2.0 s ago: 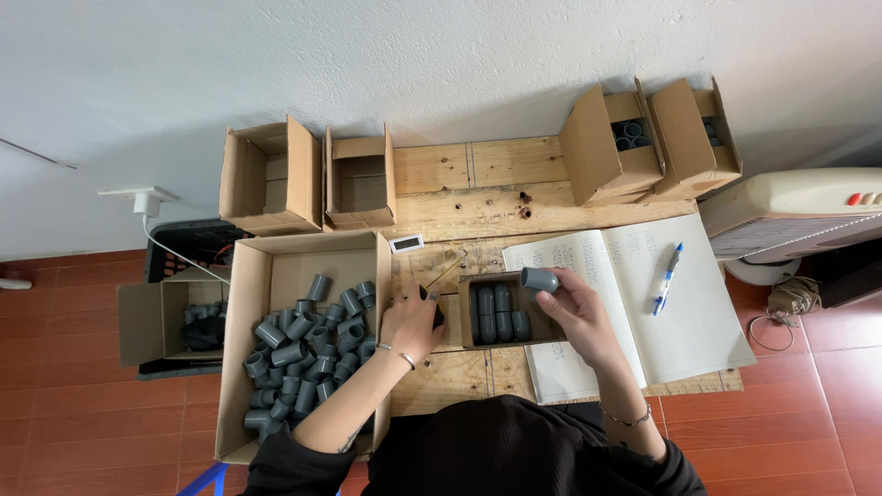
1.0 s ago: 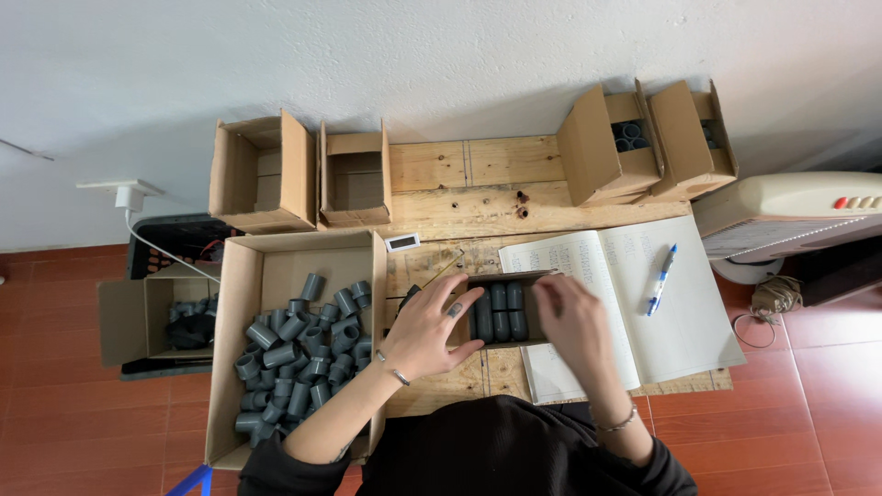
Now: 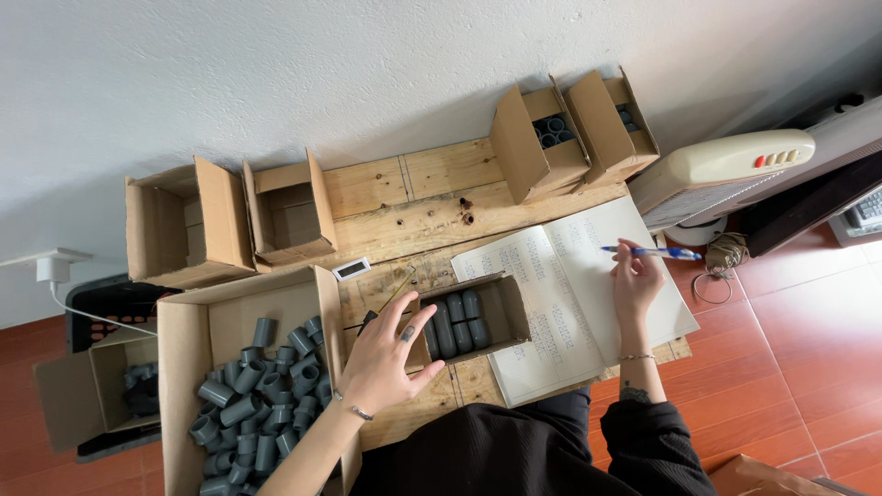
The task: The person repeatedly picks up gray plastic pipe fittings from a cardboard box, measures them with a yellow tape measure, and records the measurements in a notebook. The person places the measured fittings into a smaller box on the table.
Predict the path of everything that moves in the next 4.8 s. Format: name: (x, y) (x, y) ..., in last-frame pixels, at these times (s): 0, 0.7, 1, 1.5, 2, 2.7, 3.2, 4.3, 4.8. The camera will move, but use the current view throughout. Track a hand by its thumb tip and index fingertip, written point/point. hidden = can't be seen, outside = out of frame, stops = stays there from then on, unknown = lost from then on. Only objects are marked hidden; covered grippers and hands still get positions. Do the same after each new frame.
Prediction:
gray plastic elbow fitting: hidden hidden hidden hidden hidden hidden (276, 415) (443, 296) (470, 269)
yellow and black tape measure: (369, 321) (369, 321) (369, 321) (369, 321) (369, 321) (369, 321) (369, 321) (369, 321) (389, 323)
blue and white pen: (652, 252) (651, 254) (627, 267) (591, 269) stops
left hand: (442, 361)/(434, 307) (443, 363)/(435, 309) (443, 364)/(434, 310) (442, 366)/(435, 311) (395, 353)/(388, 312) (255, 474)/(252, 436) (282, 452)/(284, 412) (391, 333)/(390, 293) (400, 342)/(386, 301)
right hand: (624, 245)/(619, 241) (627, 244)/(623, 249) (613, 251)/(615, 241) (613, 266)/(590, 249) (593, 255)/(579, 244) (487, 276)/(472, 282) (492, 280)/(477, 285) (440, 309)/(438, 277) (462, 282)/(472, 254)

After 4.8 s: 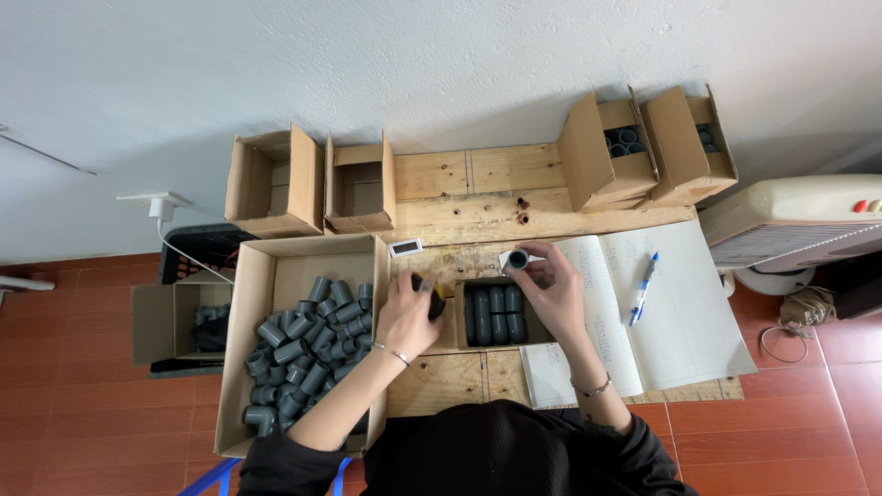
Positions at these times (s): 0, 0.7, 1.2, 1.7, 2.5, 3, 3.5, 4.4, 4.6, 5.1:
yellow and black tape measure: (433, 300) (472, 325) (473, 327) (474, 326) (475, 327) (475, 330) stops
left hand: (439, 320)/(433, 280) (480, 355)/(483, 290) (483, 360)/(487, 295) (483, 359)/(487, 295) (484, 360)/(487, 296) (484, 363)/(489, 297) (484, 363)/(489, 297) (482, 363)/(488, 295) (483, 366)/(488, 297) (483, 372)/(491, 303)
right hand: (509, 271)/(523, 246) (520, 265)/(531, 240) (513, 269)/(523, 244) (514, 269)/(523, 244) (513, 268)/(523, 244) (523, 261)/(528, 247) (523, 260)/(526, 248) (523, 258)/(524, 246) (532, 251)/(529, 242) (537, 247)/(529, 240)

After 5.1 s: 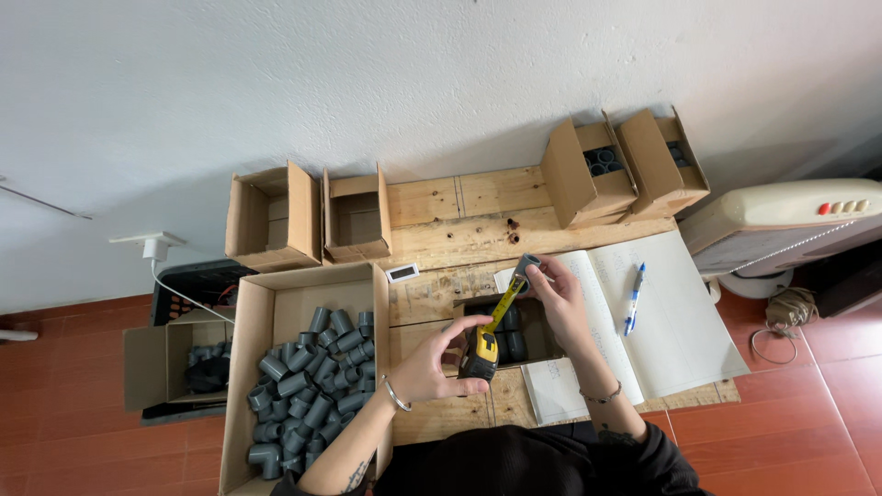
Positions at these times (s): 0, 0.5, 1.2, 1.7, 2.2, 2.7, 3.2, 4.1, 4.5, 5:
gray plastic elbow fitting: (525, 270) (525, 272) (527, 275) (513, 281) stops
right hand: (531, 265)/(522, 259) (531, 269)/(521, 267) (527, 278)/(531, 244) (522, 284)/(513, 258) (521, 284)/(513, 260) (522, 281)/(514, 259) (522, 281)/(514, 258) (506, 293)/(524, 279) stops

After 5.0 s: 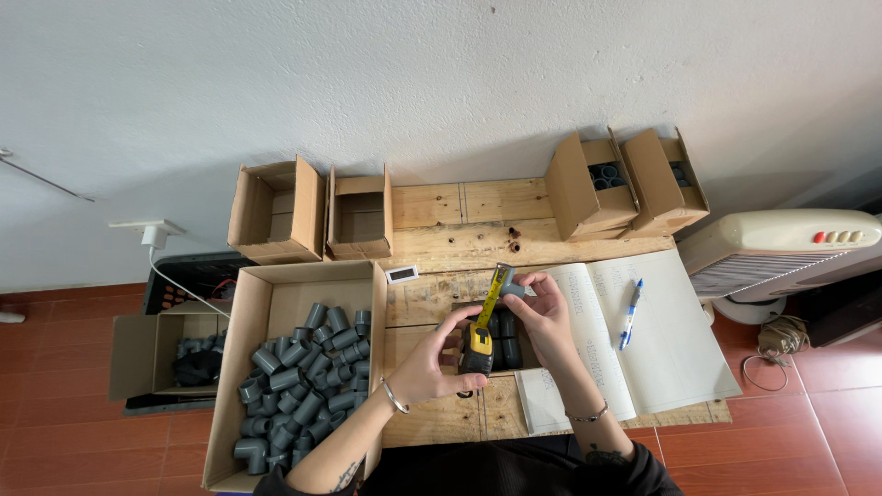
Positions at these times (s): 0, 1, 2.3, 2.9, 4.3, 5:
gray plastic elbow fitting: (509, 284) (521, 287) (507, 284) (509, 286) (524, 311) (526, 350)
yellow and black tape measure: (475, 350) (477, 361) (472, 371) (474, 368) (423, 343) (407, 334)
left hand: (489, 384)/(483, 312) (485, 393)/(488, 328) (483, 402)/(489, 330) (483, 397)/(494, 335) (417, 362)/(424, 328) (478, 364)/(473, 319)
right hand: (507, 295)/(523, 285) (540, 281)/(516, 268) (527, 296)/(517, 273) (527, 301)/(517, 279) (537, 311)/(535, 297) (525, 339)/(526, 342)

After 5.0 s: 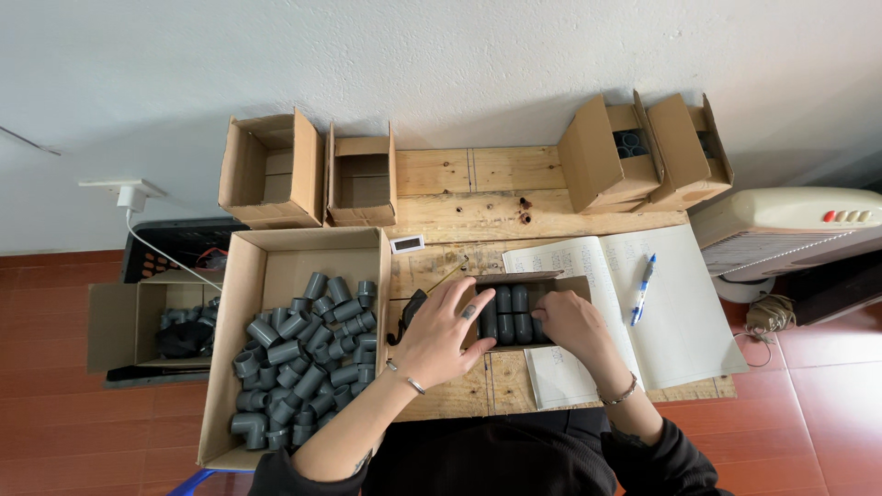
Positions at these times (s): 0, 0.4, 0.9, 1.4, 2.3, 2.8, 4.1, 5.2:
gray plastic elbow fitting: hidden hidden hidden hidden hidden hidden (314, 392) (548, 265)
blue and white pen: (642, 289) (642, 289) (673, 292) (712, 287) (669, 292) (654, 288) stops
left hand: (497, 338)/(492, 290) (495, 348)/(495, 293) (499, 347)/(497, 292) (497, 347)/(499, 292) (497, 350)/(498, 296) (486, 344)/(490, 302) (306, 408)/(304, 398) (445, 344)/(435, 299)
right hand: (539, 312)/(539, 316) (604, 267)/(599, 258) (687, 287)/(675, 264) (684, 277)/(678, 279) (672, 286)/(668, 269) (684, 293)/(665, 272) (584, 275)/(564, 273) (540, 273)/(558, 254)

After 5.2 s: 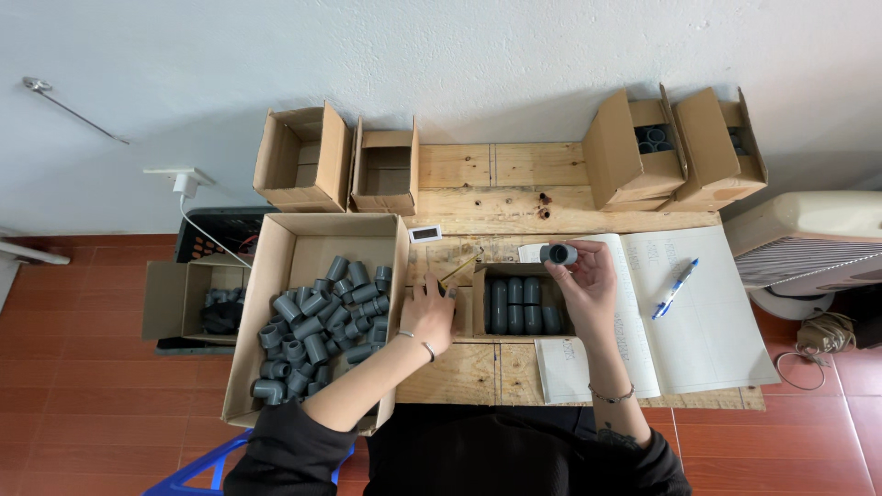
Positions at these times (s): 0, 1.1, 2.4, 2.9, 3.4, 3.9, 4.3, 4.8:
yellow and black tape measure: (440, 296) (501, 318) stops
left hand: (457, 332)/(450, 288) (510, 344)/(513, 288) (508, 342)/(514, 292) stops
right hand: (550, 263)/(569, 245) (542, 261)/(551, 236) (547, 262)/(549, 236) (560, 259)/(548, 246) stops

